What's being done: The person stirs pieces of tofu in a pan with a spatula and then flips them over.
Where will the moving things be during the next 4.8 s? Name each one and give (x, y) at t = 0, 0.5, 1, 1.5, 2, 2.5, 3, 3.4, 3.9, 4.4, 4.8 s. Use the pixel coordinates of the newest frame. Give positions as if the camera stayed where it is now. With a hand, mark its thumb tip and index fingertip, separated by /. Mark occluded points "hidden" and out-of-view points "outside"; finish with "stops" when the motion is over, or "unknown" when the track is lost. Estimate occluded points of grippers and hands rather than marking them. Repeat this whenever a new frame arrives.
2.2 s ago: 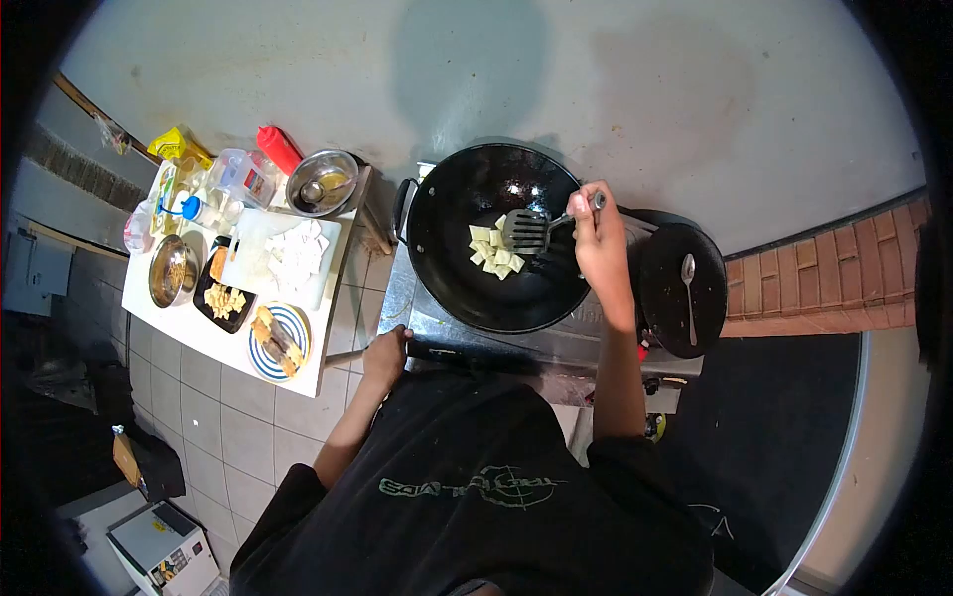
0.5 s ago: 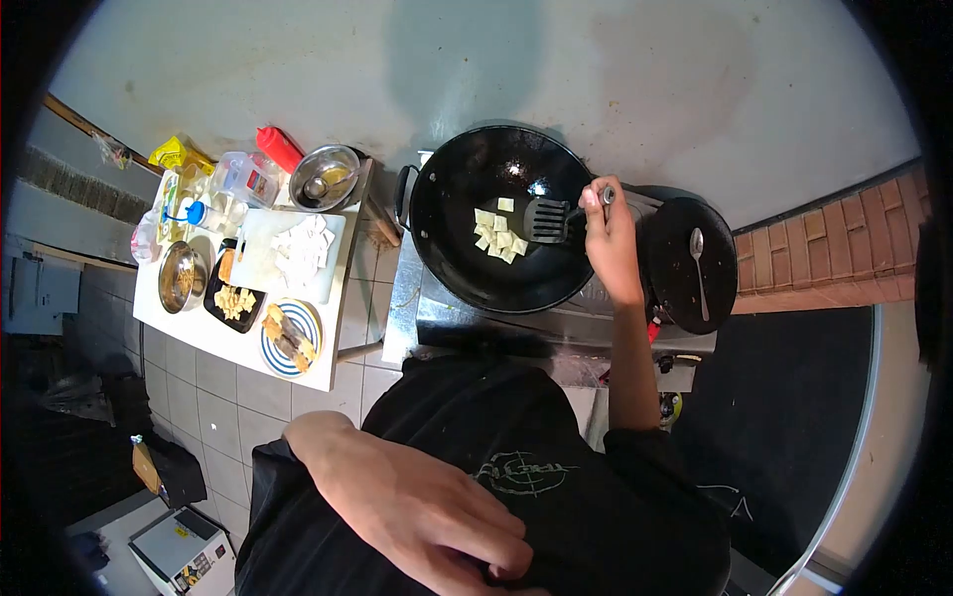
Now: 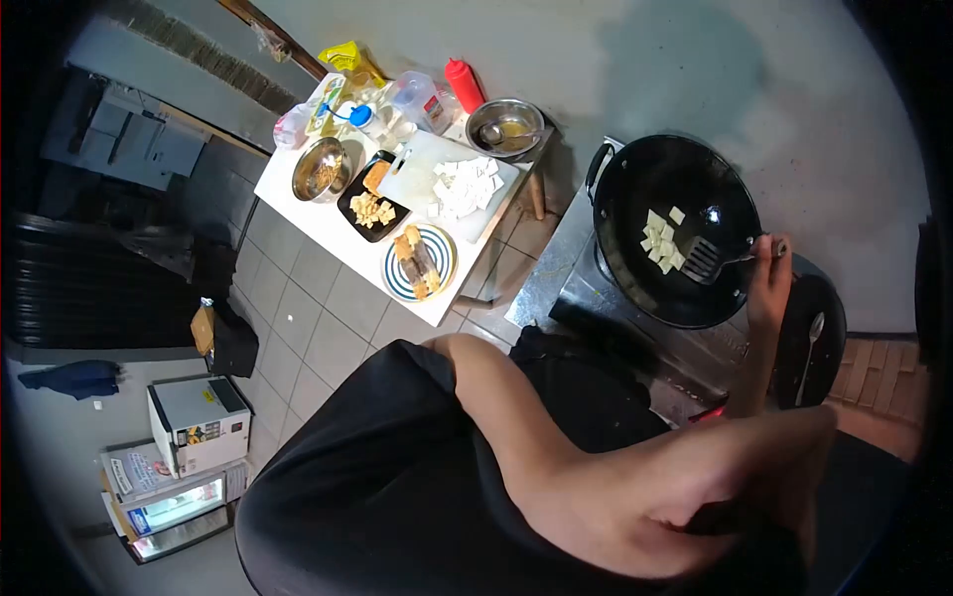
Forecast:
slotted metal spatula: (719, 262) (725, 272) (743, 270) (752, 250) (741, 244) (741, 249) (732, 238) (729, 235) (734, 244) stops
left hand: (763, 555)/(819, 505) outside outside (585, 460)/(620, 446) (564, 278)/(553, 275) (566, 290)/(553, 288) (561, 293)/(546, 290) stops
right hand: (763, 237)/(757, 233) (760, 240)/(757, 245) (762, 253)/(762, 255) (775, 233)/(774, 241) (766, 215)/(768, 222) (764, 220)/(765, 230) (760, 217)/(761, 224) (761, 216)/(760, 226) (765, 219)/(764, 227) (759, 216)/(759, 226) (757, 216)/(757, 225)

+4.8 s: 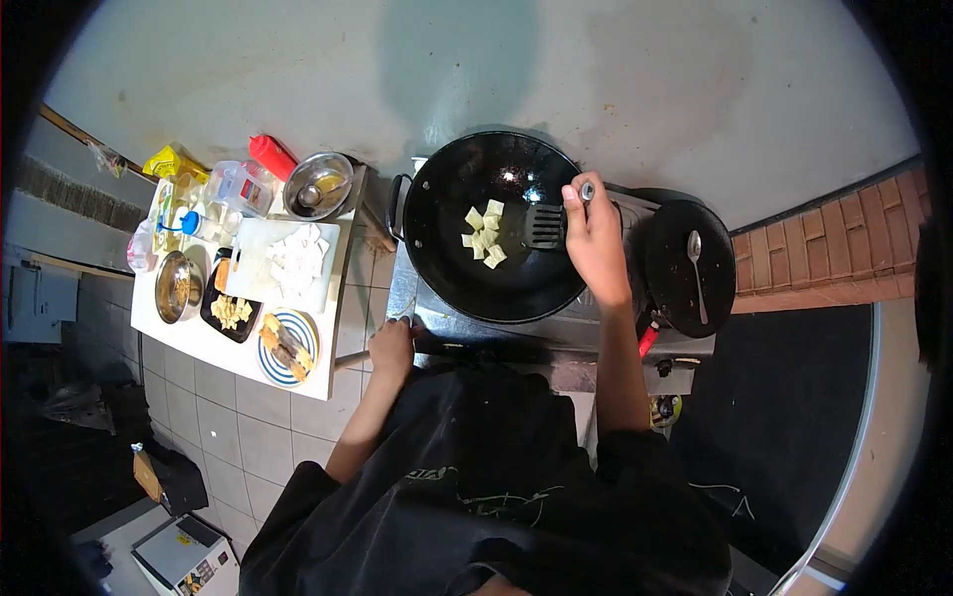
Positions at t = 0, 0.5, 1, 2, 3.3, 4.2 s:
slotted metal spatula: (555, 223) (546, 222) (545, 219) (541, 223) (552, 220) (534, 223)

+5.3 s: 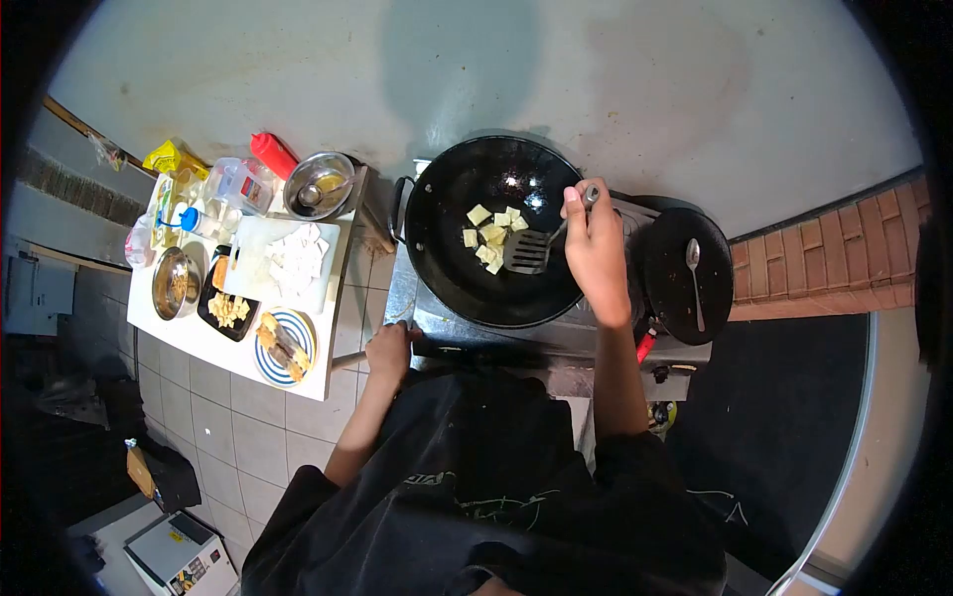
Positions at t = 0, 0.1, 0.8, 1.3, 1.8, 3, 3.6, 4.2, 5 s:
slotted metal spatula: (545, 243) (552, 244) (559, 247) (541, 251) (526, 255) (535, 235) (532, 244) (536, 235) (511, 255)
right hand: (571, 187)/(575, 195) (570, 188)/(575, 195) (567, 195)/(582, 203) (548, 216)/(561, 225) (535, 242)/(550, 262) (540, 268)/(553, 271) (537, 298)/(549, 298) (535, 271)/(547, 273) (531, 291)/(541, 294)

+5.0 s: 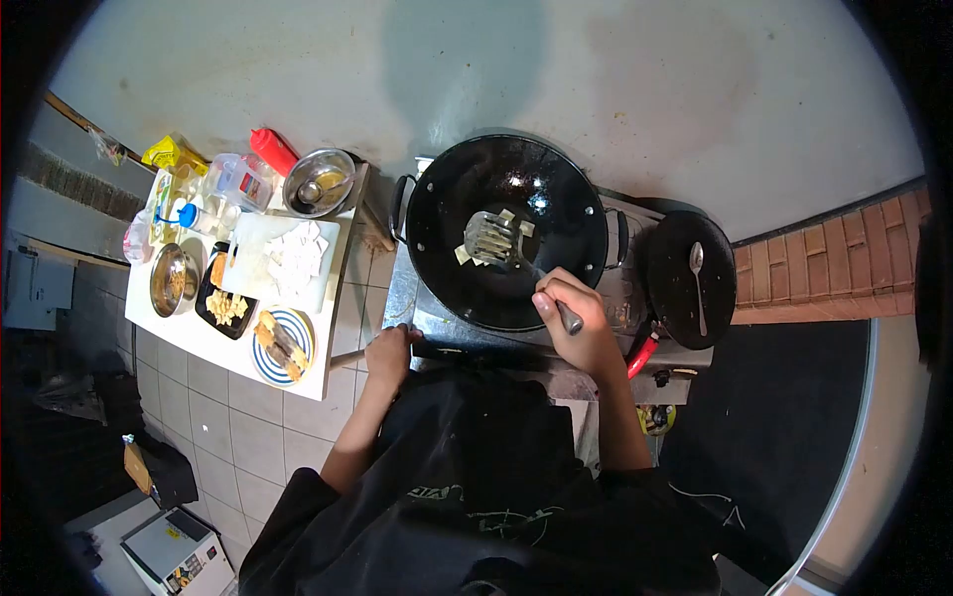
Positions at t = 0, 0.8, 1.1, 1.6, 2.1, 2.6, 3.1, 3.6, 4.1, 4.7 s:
slotted metal spatula: (515, 258) (553, 250) (548, 247) (536, 257) (520, 261) (542, 253) (538, 221) (524, 221) (523, 230) (542, 250)
right hand: (535, 295)/(545, 299) (550, 281)/(561, 288) (544, 274)/(556, 282) (552, 280)/(562, 291) (544, 282)/(553, 293) (545, 281)/(557, 289) (542, 260)/(553, 263) (530, 262)/(539, 265) (524, 270)/(536, 273) (541, 284)/(554, 290)

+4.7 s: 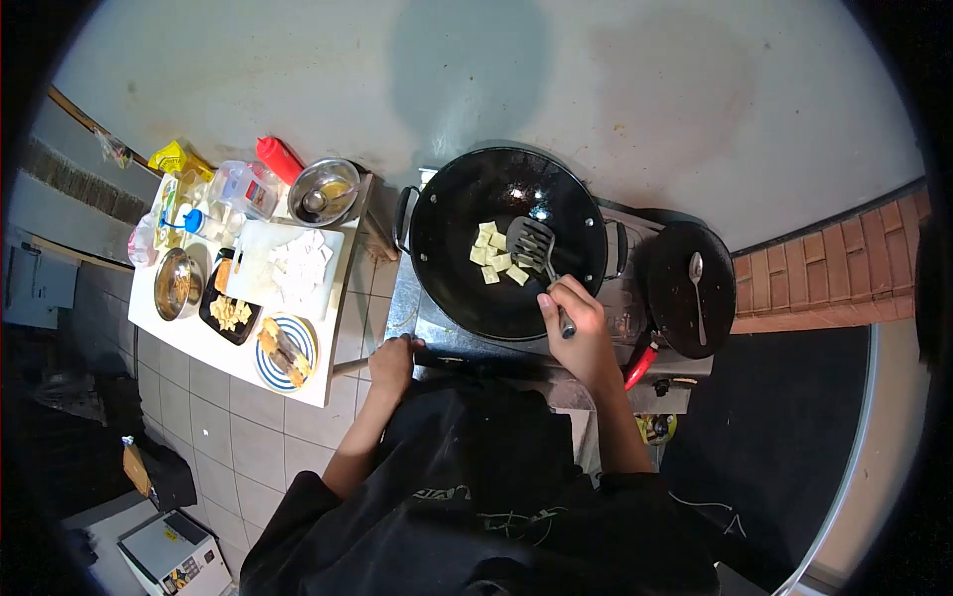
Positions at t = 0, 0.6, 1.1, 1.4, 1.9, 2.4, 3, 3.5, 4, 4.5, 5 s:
slotted metal spatula: (542, 261) (534, 240) (529, 247) (529, 256) (515, 255) (527, 260) (539, 263) (540, 263) (540, 263) (546, 255) (538, 251)
right hand: (541, 294)/(554, 300) (533, 282)/(542, 285) (526, 287)/(538, 291) (525, 295)/(535, 300) (517, 300)/(530, 302) (525, 306)/(536, 308) (537, 305)/(547, 307) (537, 304)/(546, 307) (534, 306)/(543, 309) (534, 300)/(543, 303) (525, 297)/(535, 299)

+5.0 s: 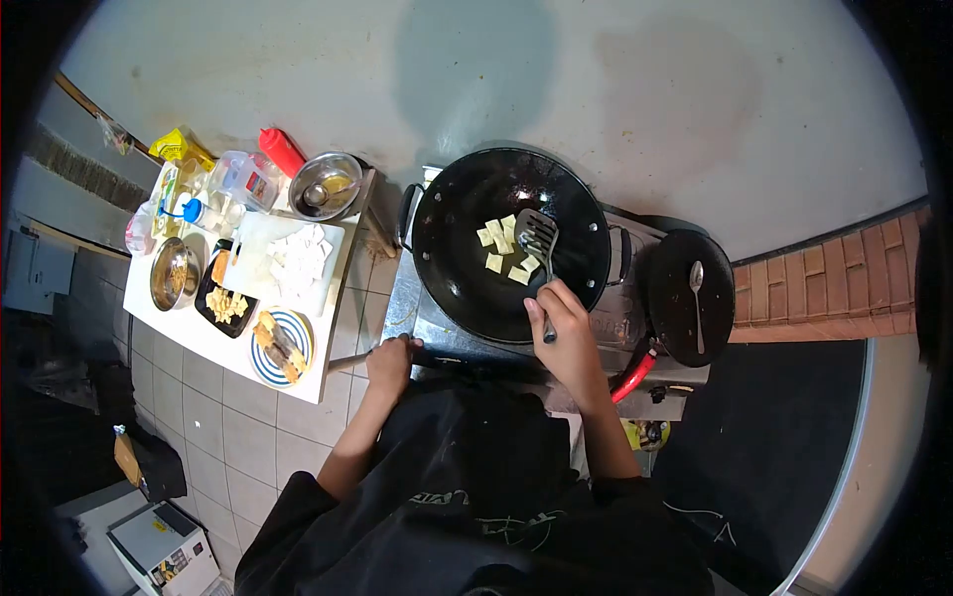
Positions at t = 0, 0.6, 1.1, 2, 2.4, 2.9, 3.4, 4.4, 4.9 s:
slotted metal spatula: (543, 255) (530, 251) (533, 259) (530, 268) (521, 272) (522, 273) (525, 267) (536, 274) (505, 285)
right hand: (529, 300)/(538, 303) (515, 301)/(525, 301) (529, 304)/(537, 308) (531, 299)/(538, 308) (536, 302)/(545, 310) (538, 299)/(546, 311) (537, 295)/(544, 305) (547, 314)/(555, 320) (516, 322)/(526, 326)

